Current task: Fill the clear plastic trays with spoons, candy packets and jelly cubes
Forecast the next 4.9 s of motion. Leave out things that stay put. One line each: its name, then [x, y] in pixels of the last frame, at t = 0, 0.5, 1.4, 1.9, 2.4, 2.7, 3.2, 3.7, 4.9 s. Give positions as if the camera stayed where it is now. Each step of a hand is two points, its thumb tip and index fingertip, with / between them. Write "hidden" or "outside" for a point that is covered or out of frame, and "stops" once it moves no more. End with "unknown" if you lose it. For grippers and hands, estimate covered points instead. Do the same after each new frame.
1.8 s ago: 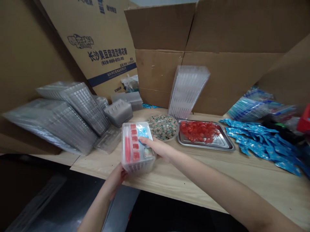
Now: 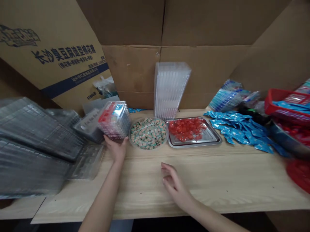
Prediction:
stack of filled clear trays: [115, 120] [117, 118] [119, 114] stops
stack of empty clear trays: [87, 161] [87, 161] [113, 180] [184, 190] [184, 196] [187, 201] [205, 199] [216, 197] [226, 195]
right hand: [165, 180]/[161, 165] [174, 177]/[172, 166] [158, 191]/[155, 187] [204, 206]/[196, 190] [198, 185]/[194, 187] [204, 182]/[200, 185] [233, 188]/[231, 194] [250, 185]/[243, 187] [263, 190]/[251, 188]

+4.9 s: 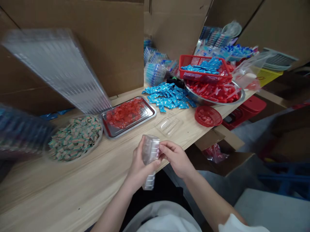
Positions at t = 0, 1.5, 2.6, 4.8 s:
stack of empty clear trays: [150, 160] [145, 166] [134, 180] hidden
left hand: [156, 161]/[142, 138] [155, 163]/[143, 142] [144, 179]/[131, 152] unknown
right hand: [161, 146]/[158, 148] [155, 148]/[152, 148] [146, 164]/[145, 168] unknown

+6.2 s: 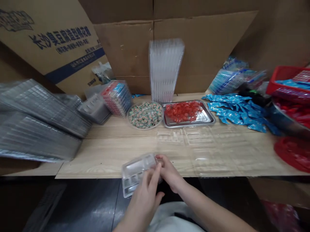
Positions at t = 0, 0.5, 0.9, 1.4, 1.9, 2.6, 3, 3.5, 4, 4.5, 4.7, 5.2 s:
stack of empty clear trays: [137, 174] [156, 171] [159, 180] [146, 175] [138, 179] [114, 144] [116, 131] [117, 126] [113, 117] [106, 113] [103, 138] [109, 183]
left hand: [155, 188]/[156, 163] [165, 174]/[149, 140] [165, 175]/[154, 145] [148, 164]/[151, 159] [147, 179]/[137, 145] [114, 136]/[123, 136] [116, 122]/[124, 125] [114, 118]/[122, 119] [106, 110]/[115, 110] [104, 106]/[111, 107] [110, 132]/[103, 117] [119, 186]/[115, 151]
right hand: [153, 163]/[156, 158] [170, 160]/[167, 162] [183, 171]/[181, 175] [192, 185]/[192, 188] [148, 168]/[147, 170] [152, 151]/[152, 155] [146, 165]/[152, 163] [148, 152]/[150, 149] [143, 129]/[145, 127] [137, 126]/[138, 123] [133, 132]/[132, 130] [119, 169]/[120, 172]

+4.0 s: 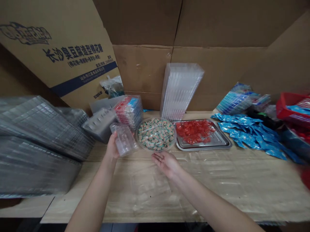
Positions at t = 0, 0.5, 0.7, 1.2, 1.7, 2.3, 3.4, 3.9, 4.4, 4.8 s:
stack of empty clear trays: [124, 139] [116, 134] [114, 169] outside outside [119, 187] hidden outside [60, 215] [92, 202]
left hand: [117, 131]/[126, 130] [116, 127]/[121, 127] [123, 161]/[113, 139] outside/[128, 188] outside/[107, 203] [121, 170]/[129, 165] unknown
right hand: [158, 154]/[160, 151] [150, 150]/[152, 147] [148, 159]/[147, 157] outside outside outside outside [135, 230]/[131, 230] [132, 175]/[134, 176] [147, 216]/[144, 202]

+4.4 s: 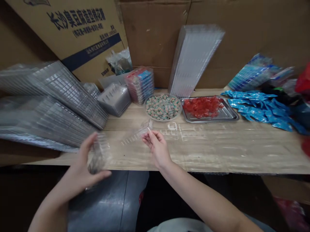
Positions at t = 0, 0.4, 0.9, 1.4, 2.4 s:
stack of empty clear trays: [98, 155] [117, 155] hidden hidden hidden
left hand: [111, 166]/[97, 134] [128, 173]/[134, 146] [139, 140]/[137, 127] [153, 144]/[151, 131] [164, 134]/[168, 129]
right hand: [150, 132]/[151, 135] [165, 158]/[161, 152] [205, 194]/[194, 183] [218, 177]/[213, 165] [171, 112]/[171, 113]

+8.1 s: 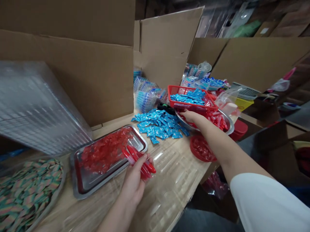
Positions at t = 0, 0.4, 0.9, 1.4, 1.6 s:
bunch of red plastic spoons: [139, 161] [151, 165] [149, 201] outside outside
left hand: [148, 156]/[145, 154] [160, 160]/[157, 158] [146, 182]/[154, 182] outside outside

